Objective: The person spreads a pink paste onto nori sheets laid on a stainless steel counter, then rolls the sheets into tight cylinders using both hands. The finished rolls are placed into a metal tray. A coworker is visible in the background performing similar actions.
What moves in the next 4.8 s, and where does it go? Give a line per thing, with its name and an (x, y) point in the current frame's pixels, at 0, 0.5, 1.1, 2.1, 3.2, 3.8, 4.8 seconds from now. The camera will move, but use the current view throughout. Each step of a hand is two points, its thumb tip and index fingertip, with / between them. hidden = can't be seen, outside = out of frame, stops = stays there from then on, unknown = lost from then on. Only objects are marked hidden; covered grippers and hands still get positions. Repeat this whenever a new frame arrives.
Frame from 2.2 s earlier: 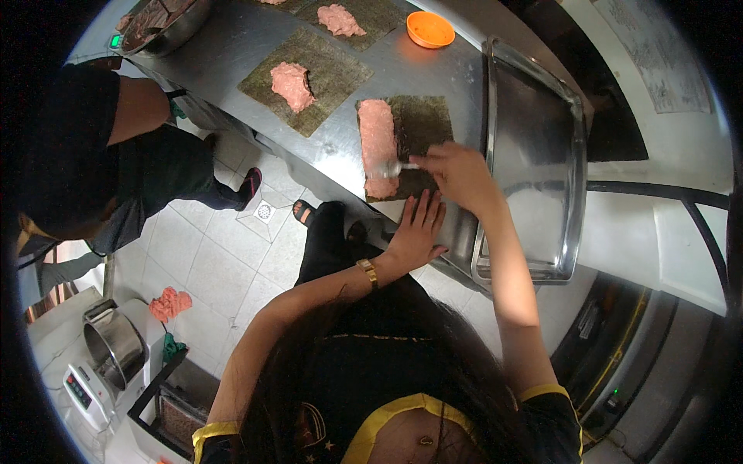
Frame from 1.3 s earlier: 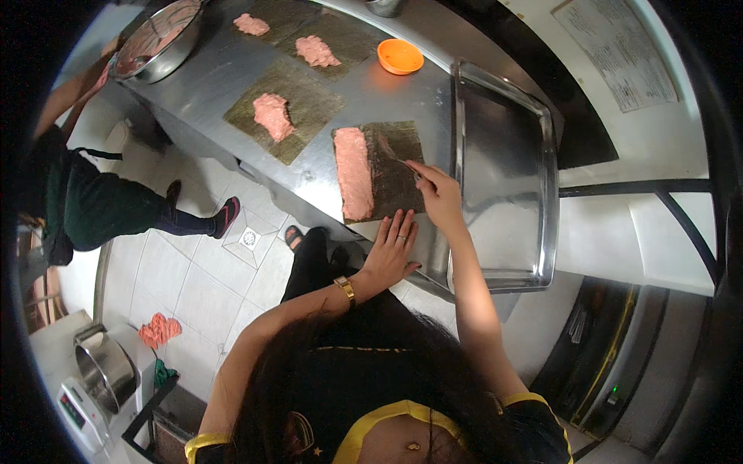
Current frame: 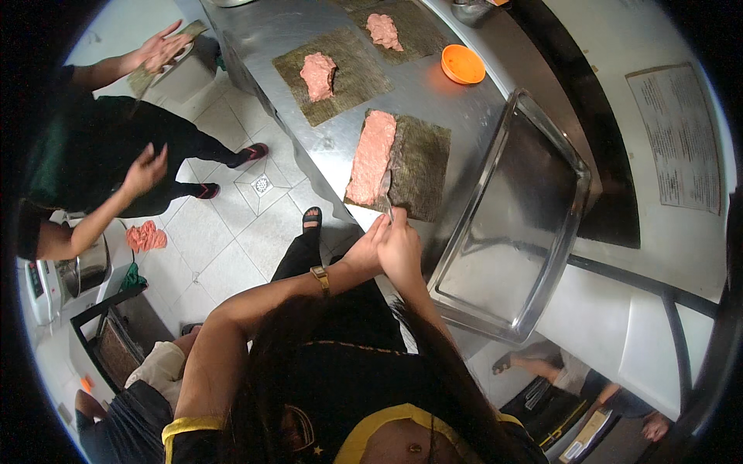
metal spoon: (389, 203) (401, 157) (401, 164) (382, 214) (412, 181) (419, 180) (379, 213)
left hand: (392, 258)/(401, 228) (388, 270)/(400, 230) (386, 259)/(398, 230) (387, 248)/(400, 222) (396, 243)/(409, 217) (397, 242)/(412, 217) (394, 246)/(406, 222)
right hand: (385, 222)/(395, 212) (396, 179)/(404, 168) (399, 189)/(406, 179) (389, 245)/(390, 216) (414, 210)/(414, 196) (420, 207)/(421, 192) (389, 242)/(392, 215)

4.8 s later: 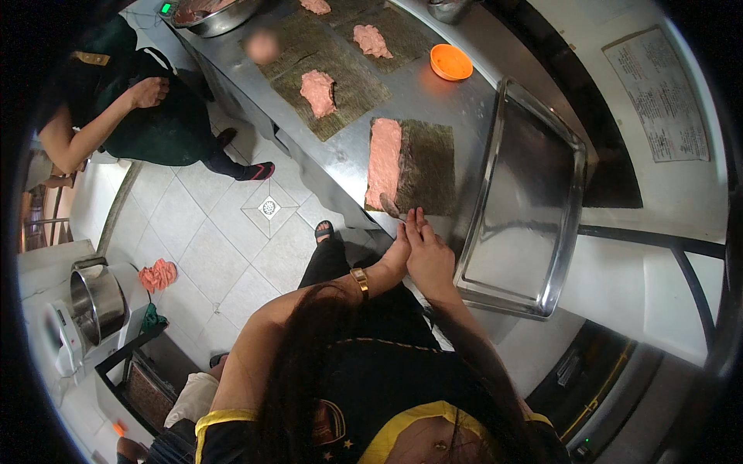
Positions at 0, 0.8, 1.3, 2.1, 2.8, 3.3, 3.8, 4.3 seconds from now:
metal spoon: (398, 215) (395, 210) (393, 202) (401, 196) (399, 169) (402, 187) (405, 183) (404, 122)
right hand: (412, 240)/(411, 215) (405, 227)/(400, 207) (412, 218)/(404, 198) (422, 217)/(414, 198) (421, 175)/(403, 164) (428, 191)/(413, 183) (430, 185)/(414, 177) (428, 129)/(412, 123)

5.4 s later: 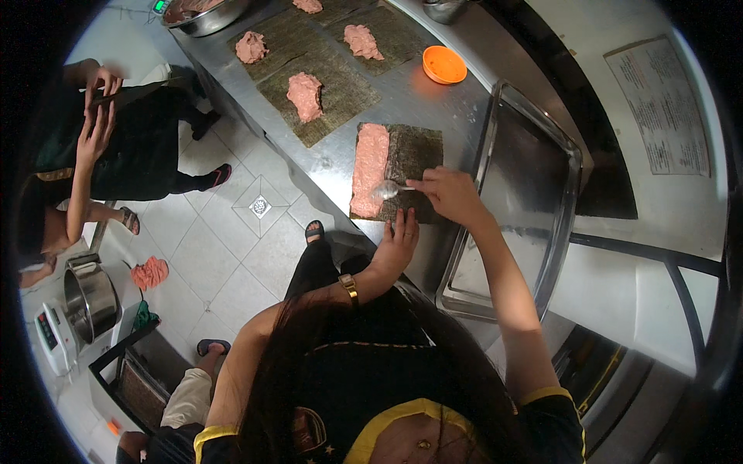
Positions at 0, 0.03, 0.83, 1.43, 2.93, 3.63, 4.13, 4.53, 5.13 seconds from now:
metal spoon: (401, 188) (401, 183) (409, 129) (401, 189) (388, 210) (386, 200) (383, 183) (389, 148) (387, 194)
right hand: (425, 187)/(411, 180) (425, 184)/(411, 177) (427, 145)/(419, 134) (419, 202)/(414, 199) (412, 228)/(401, 209) (412, 203)/(394, 192) (409, 191)/(393, 180) (415, 157)/(399, 149) (415, 189)/(400, 185)

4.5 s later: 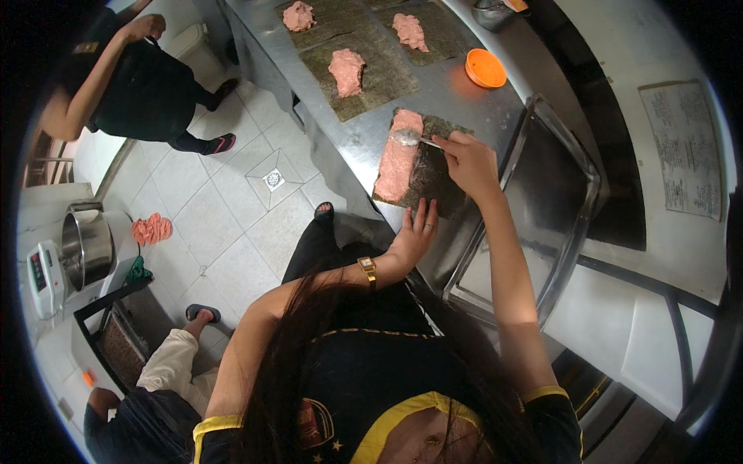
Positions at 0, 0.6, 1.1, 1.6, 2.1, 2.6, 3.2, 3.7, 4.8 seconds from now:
metal spoon: (423, 140) (413, 185) (422, 163) (425, 120) (429, 138) (426, 117) (435, 118) (477, 90) (429, 174)
right hand: (447, 155)/(433, 143) (442, 185)/(428, 179) (450, 166)/(435, 156) (448, 122)/(436, 115) (453, 139)/(440, 133) (449, 117)/(436, 111) (459, 123)/(447, 115) (492, 111)/(484, 101) (454, 197)/(446, 180)

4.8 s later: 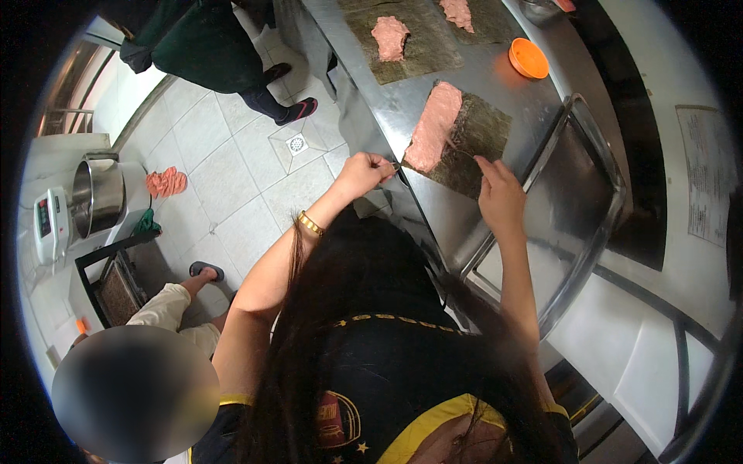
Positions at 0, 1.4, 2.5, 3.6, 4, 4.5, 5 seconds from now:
metal spoon: (462, 151) (434, 178) (447, 178) (473, 98) (477, 100) (485, 94) (466, 88)
left hand: (391, 168)/(386, 175) (400, 165)/(400, 168) (398, 164)/(397, 166) (377, 161)/(375, 163) (450, 231)/(465, 194) (454, 249)/(471, 195) unknown
right hand: (484, 178)/(478, 159) (454, 202)/(451, 182) (469, 195)/(461, 181) (494, 110)/(485, 100) (498, 111)/(487, 101) (514, 103)/(502, 96) (493, 89)/(479, 83)

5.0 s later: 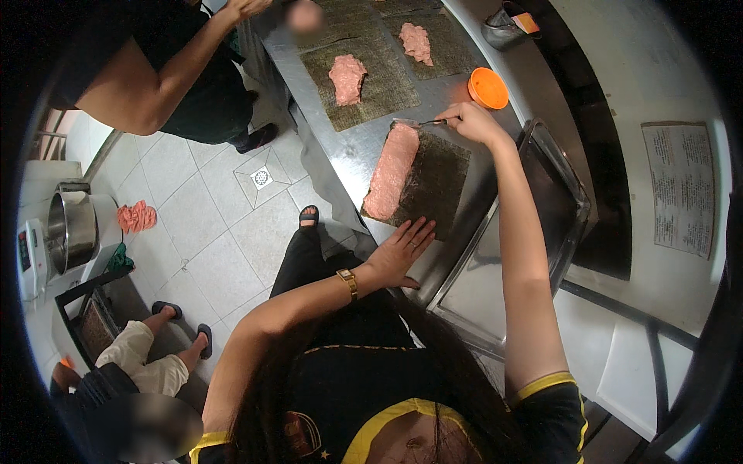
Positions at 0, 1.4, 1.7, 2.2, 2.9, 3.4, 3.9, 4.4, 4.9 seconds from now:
metal spoon: (424, 124) (432, 155) (423, 185) (403, 237) (399, 223) (402, 211) (408, 191) (473, 149) (491, 125)
right hand: (451, 123)/(437, 118) (444, 174)/(438, 161) (434, 202)/(427, 192) (418, 255)/(411, 242) (422, 251)/(415, 234) (434, 212)/(419, 204) (440, 193)/(424, 186) (469, 148)/(460, 140) (492, 135)/(493, 130)

